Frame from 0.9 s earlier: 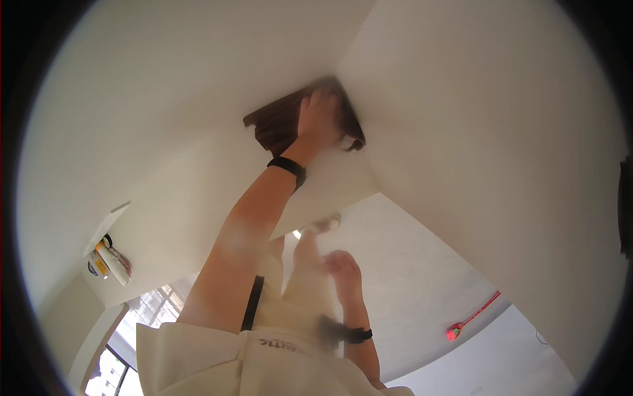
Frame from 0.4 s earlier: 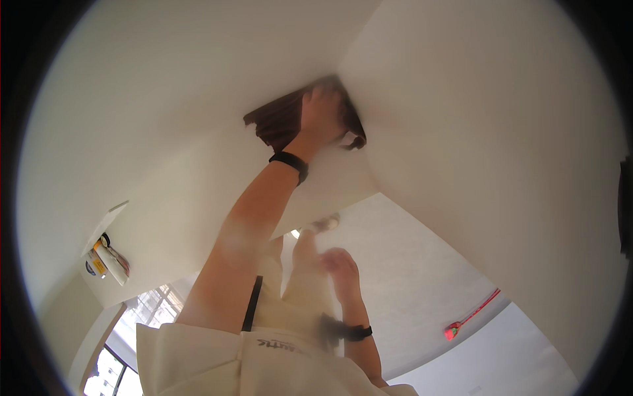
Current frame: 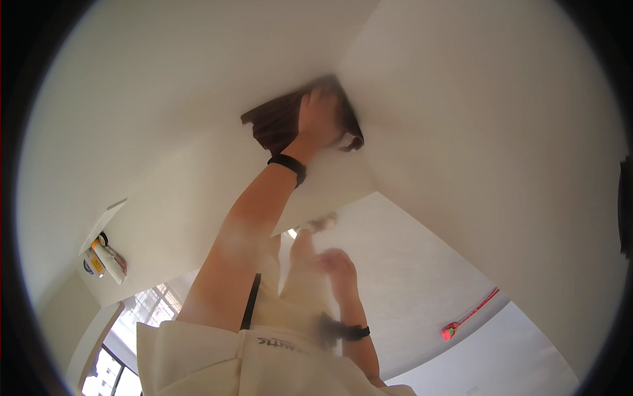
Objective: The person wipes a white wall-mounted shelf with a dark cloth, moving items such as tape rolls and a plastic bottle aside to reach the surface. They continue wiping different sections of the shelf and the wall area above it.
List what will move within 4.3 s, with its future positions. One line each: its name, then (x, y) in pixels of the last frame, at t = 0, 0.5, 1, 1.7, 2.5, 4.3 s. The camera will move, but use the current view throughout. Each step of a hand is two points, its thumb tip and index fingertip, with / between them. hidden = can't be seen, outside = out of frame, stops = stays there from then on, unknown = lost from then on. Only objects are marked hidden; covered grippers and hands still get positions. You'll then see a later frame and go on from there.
dark brown cloth: (294, 116) (293, 117) (290, 121) (293, 122) (298, 112) (367, 246)
left hand: (337, 118)/(335, 99) (336, 118)/(332, 101) (336, 124)/(331, 105) (339, 126)/(338, 113) (342, 112)/(337, 97) (368, 241)/(372, 238)
right hand: (327, 260)/(323, 258) (327, 258)/(322, 257) (327, 254)/(324, 252) (322, 249)/(318, 247) (327, 254)/(323, 251) (380, 299)/(376, 296)

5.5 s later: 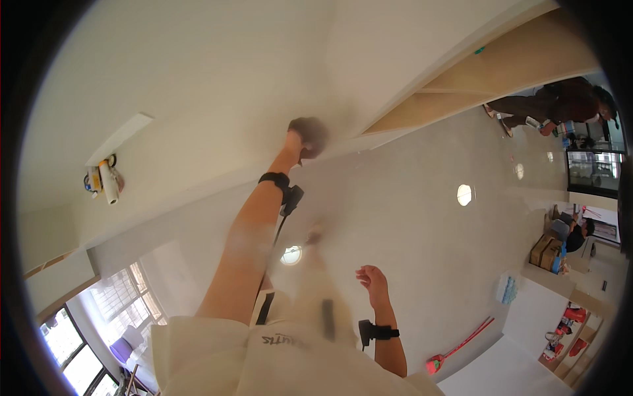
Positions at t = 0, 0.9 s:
dark brown cloth: (311, 136) (299, 203)
left hand: (309, 130)/(311, 121) (278, 215)/(272, 198)
right hand: (369, 268)/(363, 269) (360, 238)/(358, 237)

